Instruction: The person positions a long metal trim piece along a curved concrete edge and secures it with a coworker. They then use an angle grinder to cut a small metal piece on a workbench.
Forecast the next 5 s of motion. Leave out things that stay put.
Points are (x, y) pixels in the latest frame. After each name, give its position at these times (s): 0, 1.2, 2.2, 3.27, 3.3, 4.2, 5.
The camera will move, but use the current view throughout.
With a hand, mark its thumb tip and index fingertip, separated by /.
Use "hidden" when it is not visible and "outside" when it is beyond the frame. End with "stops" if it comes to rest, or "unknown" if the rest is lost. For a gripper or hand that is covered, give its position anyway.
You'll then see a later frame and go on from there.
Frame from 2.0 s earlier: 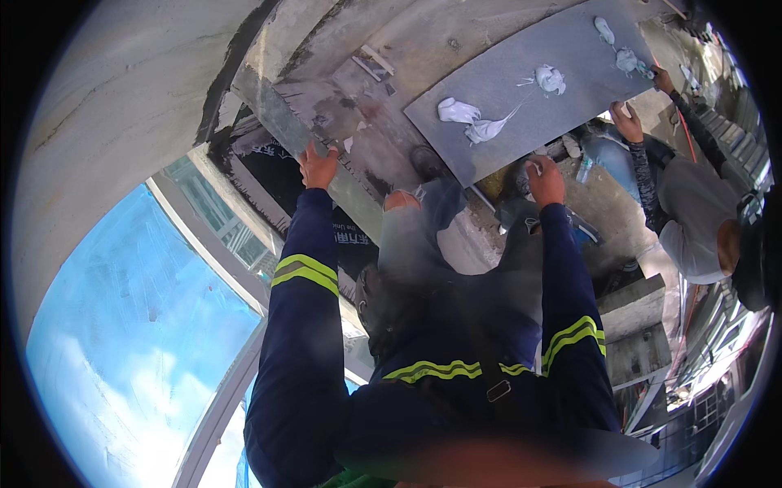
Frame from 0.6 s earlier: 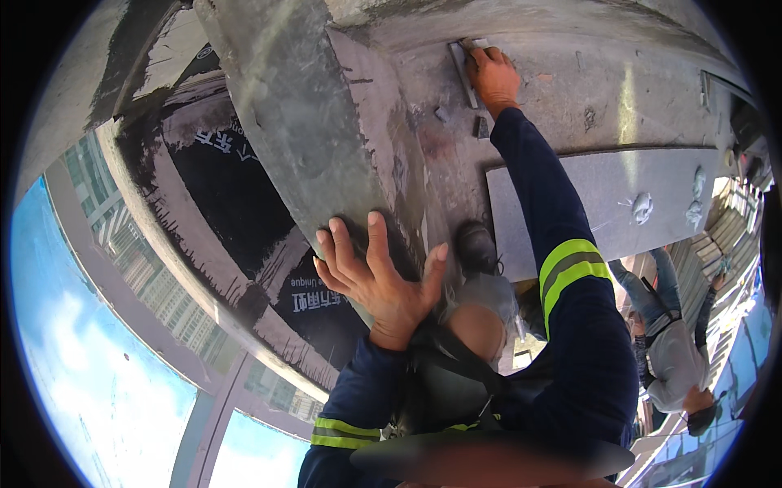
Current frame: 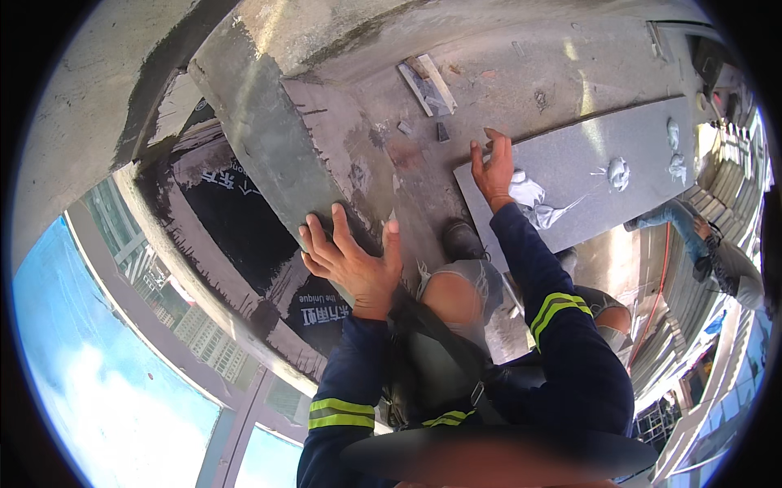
long grey stone slab: (599, 174) (599, 174) (599, 174) (599, 174) (587, 171) (597, 173) (640, 176)
left hand: (394, 224)/(334, 206) (463, 366)/(461, 330) unknown
right hand: (475, 145)/(486, 130) (563, 321)/(572, 306) (567, 322)/(575, 308) (560, 251)/(543, 249) (545, 249)/(527, 247) (516, 246)/(509, 246) (532, 256)/(526, 262)

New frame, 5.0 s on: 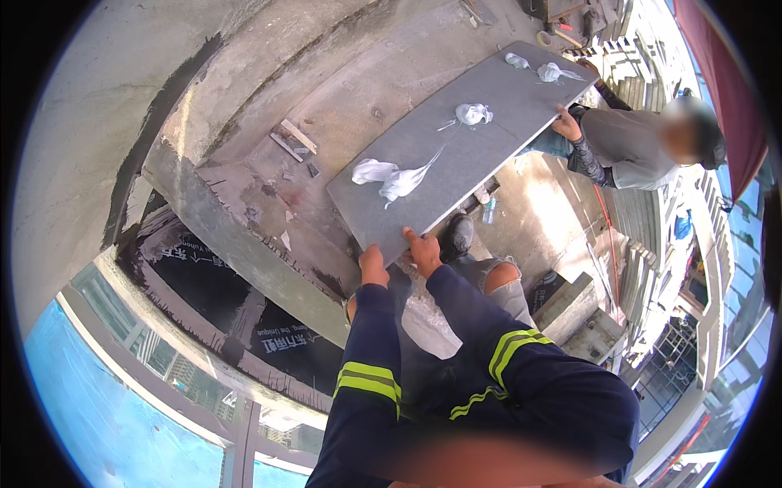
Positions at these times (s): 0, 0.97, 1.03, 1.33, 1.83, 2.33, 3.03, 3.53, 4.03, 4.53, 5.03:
long grey stone slab: (464, 128) (447, 87) (446, 86) (442, 81) (413, 74) (375, 40) (312, 59) (315, 74) (326, 72) (324, 68) (308, 55)
left hand: (373, 243)/(374, 249) (334, 244)/(348, 254) (333, 242)/(349, 255) (338, 231)/(356, 251) (340, 224)/(362, 242) (287, 224)/(305, 241) (240, 190)/(250, 203) (237, 188)/(248, 194) (241, 191)/(251, 196) (226, 179)/(242, 186) (233, 188)/(205, 179)
right hand: (405, 229)/(409, 237) (400, 189)/(398, 194) (400, 189)/(398, 193) (401, 186)/(400, 188) (408, 168)/(410, 169) (347, 159)/(350, 160) (293, 125)/(296, 128) (293, 121)/(297, 122) (302, 111)/(305, 114) (300, 104)/(302, 110) (263, 102)/(272, 113)

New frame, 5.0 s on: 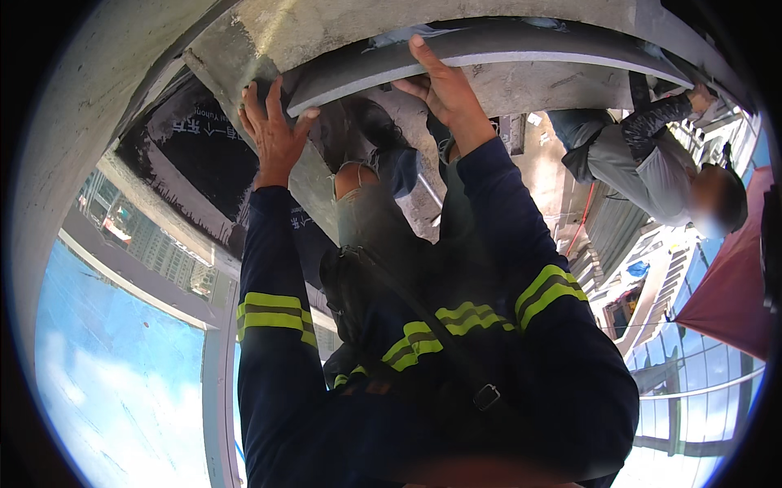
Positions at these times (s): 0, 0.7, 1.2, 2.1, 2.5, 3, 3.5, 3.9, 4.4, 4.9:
long grey stone slab: (507, 43) (511, 31) (487, 26) (523, 26) stops
left hand: (320, 110)/(279, 81) (296, 96)/(271, 83) (303, 73)/(275, 66) (301, 66)/(279, 54) (298, 67)/(277, 58) (298, 67)/(279, 60) (309, 75)/(285, 64) (307, 85)/(289, 74) (300, 80)/(278, 71) (297, 69)/(269, 62)
right hand: (416, 43)/(407, 46) (425, 69)/(434, 78) (444, 105)/(456, 92) (422, 137)/(437, 118) (396, 140)/(410, 126) (404, 139)/(416, 120) (419, 148)/(429, 128) (418, 144)/(428, 127) (399, 139)/(409, 118) (407, 139)/(419, 119)

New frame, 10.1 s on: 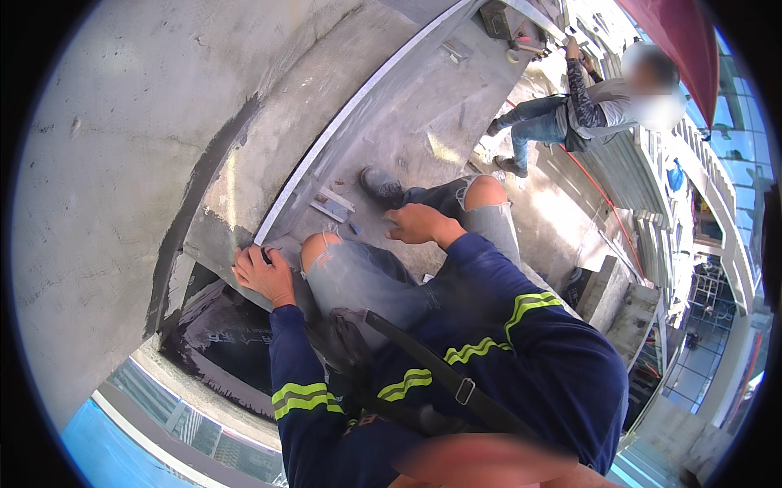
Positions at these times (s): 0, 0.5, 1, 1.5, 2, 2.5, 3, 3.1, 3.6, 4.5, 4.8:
left hand: (267, 249)/(258, 247) (264, 251)/(258, 247) (264, 250)/(257, 245) (266, 244)/(253, 240) (263, 241)/(251, 237) (230, 258)/(238, 248) (233, 252)/(243, 242) (233, 252)/(246, 242) (235, 251)/(249, 240) (239, 250)/(251, 236) (237, 246)/(247, 231)
right hand: (389, 236)/(389, 218) (389, 237)/(388, 219) (393, 238)/(392, 220) (387, 239)/(387, 223) (386, 240)/(388, 227) (403, 233)/(405, 219) (409, 232)/(412, 221) (409, 232)/(411, 221) (414, 232)/(413, 219) (422, 238)/(419, 222) (415, 234)/(413, 219)

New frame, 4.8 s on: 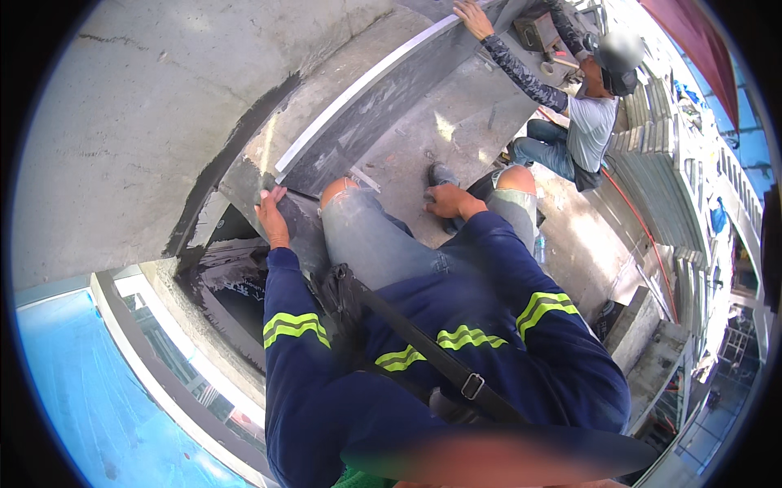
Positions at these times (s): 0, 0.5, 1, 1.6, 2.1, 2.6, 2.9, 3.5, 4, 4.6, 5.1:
right hand: (425, 209)/(427, 197) (422, 209)/(425, 200) (508, 111)/(485, 102) (525, 120)/(506, 96) (499, 111)/(468, 94) (416, 162)/(384, 174) unknown

